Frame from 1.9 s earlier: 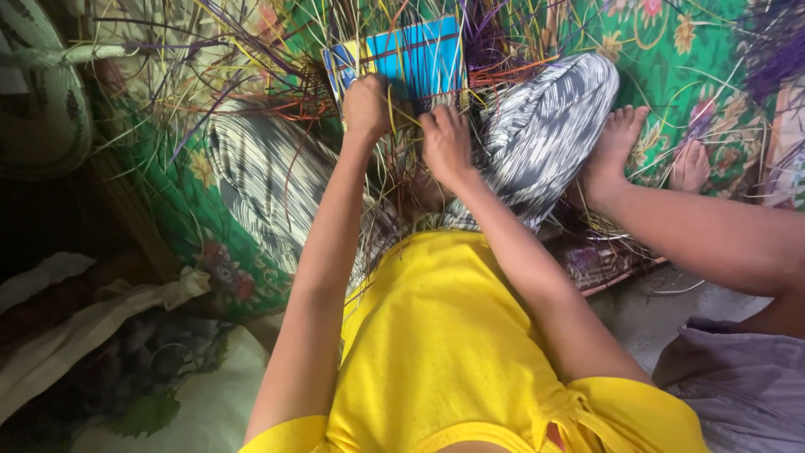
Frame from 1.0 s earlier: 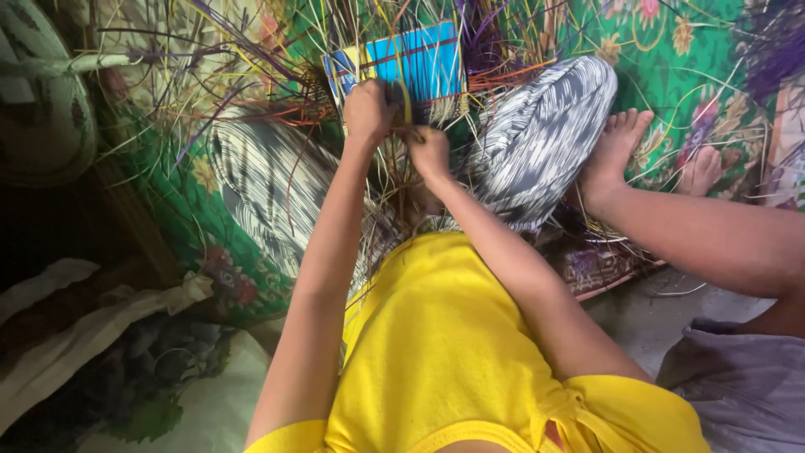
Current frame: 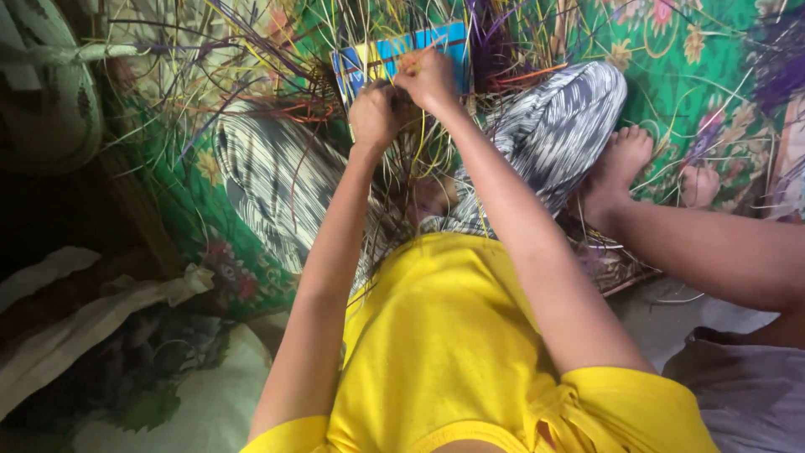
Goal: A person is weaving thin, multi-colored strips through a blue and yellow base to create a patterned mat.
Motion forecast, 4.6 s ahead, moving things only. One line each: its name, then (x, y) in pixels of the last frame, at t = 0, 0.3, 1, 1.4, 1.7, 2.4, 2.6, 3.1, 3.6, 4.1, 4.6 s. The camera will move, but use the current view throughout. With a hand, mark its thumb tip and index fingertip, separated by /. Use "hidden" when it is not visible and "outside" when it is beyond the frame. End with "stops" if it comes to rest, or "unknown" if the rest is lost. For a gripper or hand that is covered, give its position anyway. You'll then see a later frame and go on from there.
bunch of thin yellow strips: (410, 120) (426, 125) (403, 125) (432, 124) (424, 115) (444, 139) (440, 134) (419, 106) (420, 110) (413, 124) (434, 115)
right hand: (399, 78)/(402, 76) (413, 113)/(422, 117) (429, 140)/(420, 138) (420, 145)/(421, 144) (421, 149)/(423, 143) (420, 137)/(430, 133) (415, 134)/(429, 126) (418, 120)/(424, 116) (393, 40)/(392, 48) (410, 65)/(416, 69) (445, 30)/(453, 20)

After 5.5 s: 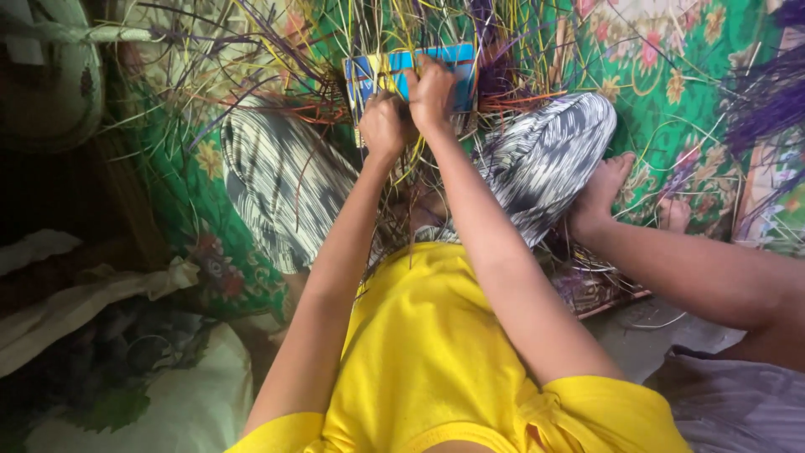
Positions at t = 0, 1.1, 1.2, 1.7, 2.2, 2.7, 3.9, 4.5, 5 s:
bunch of thin yellow strips: (414, 148) (432, 146) (426, 153) (436, 132) (425, 151) (412, 150) (410, 122) (428, 150) (436, 156)
right hand: (409, 74)/(421, 57) (421, 76)/(415, 69) (414, 90)/(420, 91) (411, 85)/(408, 69) (416, 85)/(421, 88) (410, 90)/(415, 85) (429, 132)/(429, 138) (413, 88)/(425, 82) (428, 89)/(427, 93)

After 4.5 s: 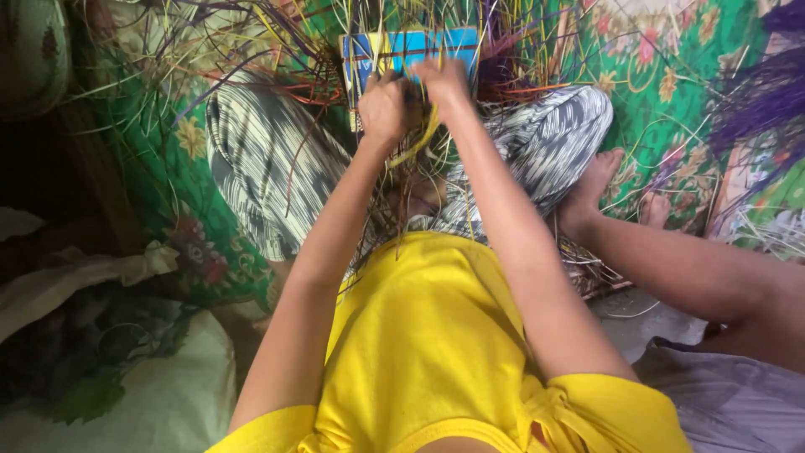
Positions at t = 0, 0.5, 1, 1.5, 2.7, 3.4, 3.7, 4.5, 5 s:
bunch of thin yellow strips: (424, 135) (431, 142) (432, 131) (420, 120) (437, 132) (412, 93) (400, 83) (394, 107) (402, 160)
left hand: (408, 96)/(407, 95) (409, 95)/(405, 95) (408, 95)/(405, 93) (400, 101)/(407, 86) (414, 100)/(409, 102) (408, 28)/(409, 25) (396, 15)/(392, 7) outside (348, 134)/(349, 126)
right hand: (412, 70)/(424, 65) (427, 72)/(426, 76) (426, 52)/(426, 62) (414, 162)/(414, 157) (449, 52)/(456, 29) (444, 143)/(434, 135) (418, 106)/(411, 109) (382, 203)/(370, 185) (395, 98)/(389, 88)

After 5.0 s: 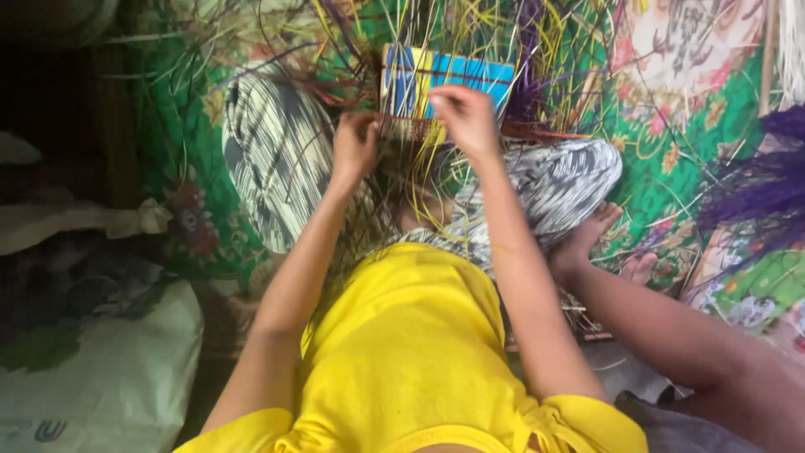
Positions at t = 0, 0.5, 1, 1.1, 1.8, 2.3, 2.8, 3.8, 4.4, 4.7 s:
left hand: (373, 127)/(375, 120) (376, 121)/(378, 118) (376, 121)/(375, 113) (375, 124)/(377, 114) (377, 106)/(374, 118) (394, 112)/(379, 126) (385, 112)/(377, 123) stops
right hand: (431, 100)/(428, 90) (385, 86)/(387, 81) (389, 103)/(380, 93) (390, 104)/(383, 96) (392, 92)/(386, 91) (393, 89)/(397, 77) (397, 98)/(395, 91) (399, 121)/(404, 124) (381, 153)/(380, 148) (391, 151)/(393, 142)

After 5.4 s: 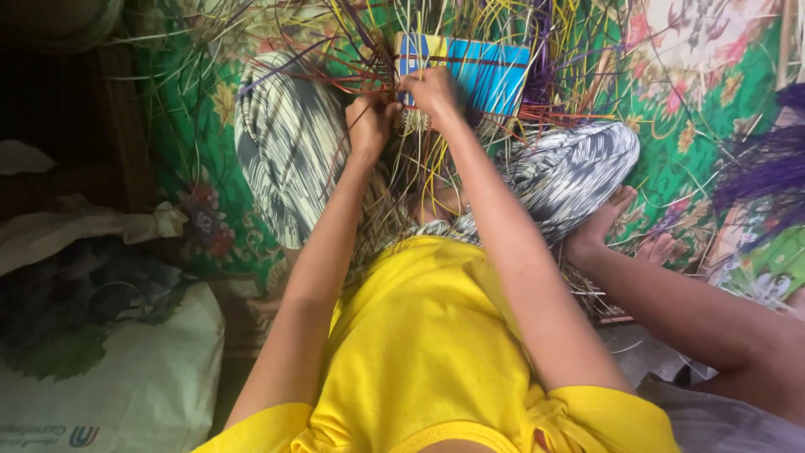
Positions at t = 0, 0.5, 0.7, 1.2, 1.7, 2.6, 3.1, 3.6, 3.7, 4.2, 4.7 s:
right hand: (404, 82)/(405, 87) (405, 81)/(402, 77) (403, 100)/(409, 102) (419, 103)/(423, 106) (413, 131)/(418, 132) (455, 141)/(491, 134) (431, 123)/(431, 97) (396, 138)/(402, 137) (397, 137)/(403, 137) (406, 85)/(405, 89) (429, 45)/(423, 44)

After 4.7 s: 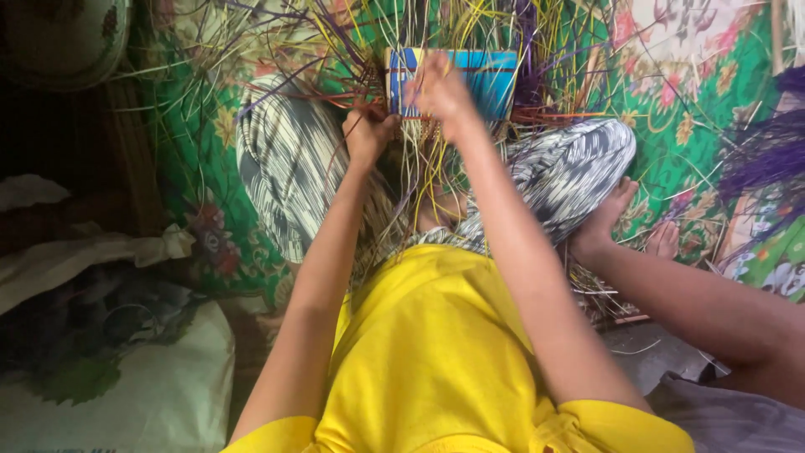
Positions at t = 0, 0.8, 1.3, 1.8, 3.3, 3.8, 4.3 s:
left hand: (393, 118)/(382, 124) (388, 112)/(381, 121) (393, 119)/(382, 129) (409, 123)/(395, 123) (400, 129)/(387, 131) (404, 128)/(394, 130) (409, 126)/(391, 120)
right hand: (426, 60)/(421, 59) (387, 59)/(392, 46) (415, 100)/(412, 96) (402, 152)/(397, 154) (417, 147)/(412, 152) (408, 139)/(411, 139) (431, 80)/(435, 88)

